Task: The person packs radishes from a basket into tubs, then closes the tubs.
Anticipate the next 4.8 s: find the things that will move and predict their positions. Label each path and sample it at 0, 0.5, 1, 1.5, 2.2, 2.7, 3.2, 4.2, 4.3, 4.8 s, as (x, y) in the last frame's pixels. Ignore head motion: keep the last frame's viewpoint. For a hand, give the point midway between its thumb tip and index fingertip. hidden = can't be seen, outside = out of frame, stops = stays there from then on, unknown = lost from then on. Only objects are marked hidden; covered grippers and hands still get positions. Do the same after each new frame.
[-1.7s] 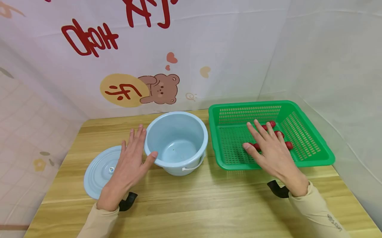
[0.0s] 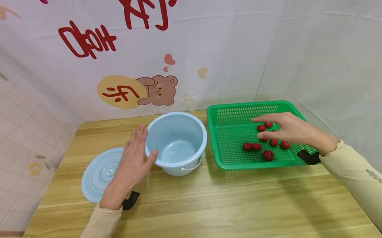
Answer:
small red radish: (247, 147) (247, 147) (247, 147) (247, 147) (247, 147) (246, 145) (247, 136) (241, 125) (239, 125) (221, 126)
right hand: (257, 128) (249, 131) (247, 138) (246, 146) (247, 148) (247, 147) (248, 137) (246, 125) (243, 125) (224, 125)

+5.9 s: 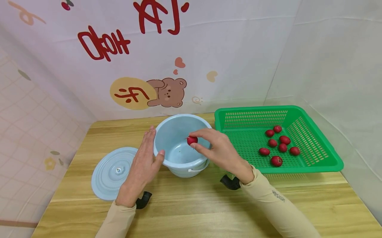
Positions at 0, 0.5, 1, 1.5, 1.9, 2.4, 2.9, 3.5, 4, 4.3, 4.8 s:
small red radish: (192, 140) (190, 148) stops
right hand: (191, 143) (191, 146) (222, 143) (250, 133) (260, 128) (262, 131) (261, 137) (261, 146) (262, 151) stops

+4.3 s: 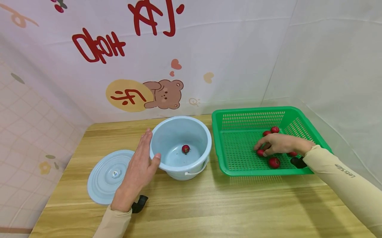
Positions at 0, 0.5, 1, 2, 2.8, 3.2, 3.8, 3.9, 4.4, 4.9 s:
oval red radish: (261, 153) (261, 152) (265, 144) (268, 136) (257, 132) (247, 131) (223, 135) (220, 135) (202, 138) (190, 142)
right hand: (260, 154) (261, 153) (265, 146) (270, 135) (260, 132) (250, 131) (226, 135) (222, 135) (202, 139) (190, 144)

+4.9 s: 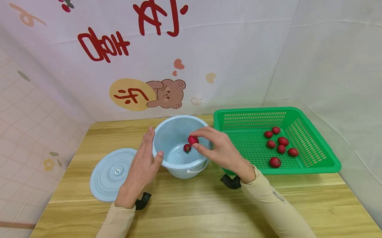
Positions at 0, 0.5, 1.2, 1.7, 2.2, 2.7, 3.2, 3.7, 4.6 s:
oval red radish: (193, 140) (189, 150) (196, 156) stops
right hand: (192, 143) (188, 146) (219, 148) (253, 146) (271, 148) (278, 147) (277, 151) (275, 155) (274, 163)

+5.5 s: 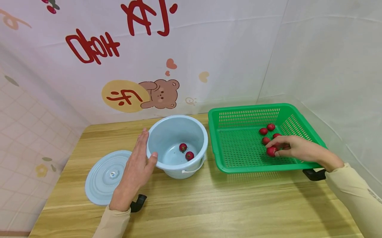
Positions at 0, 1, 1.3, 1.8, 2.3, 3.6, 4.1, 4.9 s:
large round red radish: (272, 151) (282, 142) (280, 142) (267, 138) (242, 136) (191, 143) (184, 152) (173, 164)
right hand: (273, 152) (285, 142) (284, 142) (272, 140) (246, 139) (190, 146) (185, 146) (217, 140)

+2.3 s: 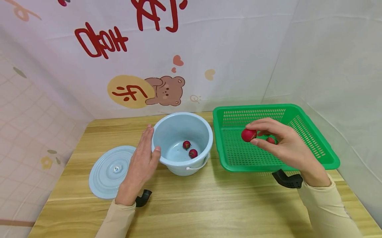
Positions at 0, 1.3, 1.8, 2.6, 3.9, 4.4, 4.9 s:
large round red radish: (249, 135) (197, 140) (189, 149) (178, 161) stops
right hand: (253, 138) (196, 143) (191, 143) (224, 138) (272, 115) (268, 117) (266, 119)

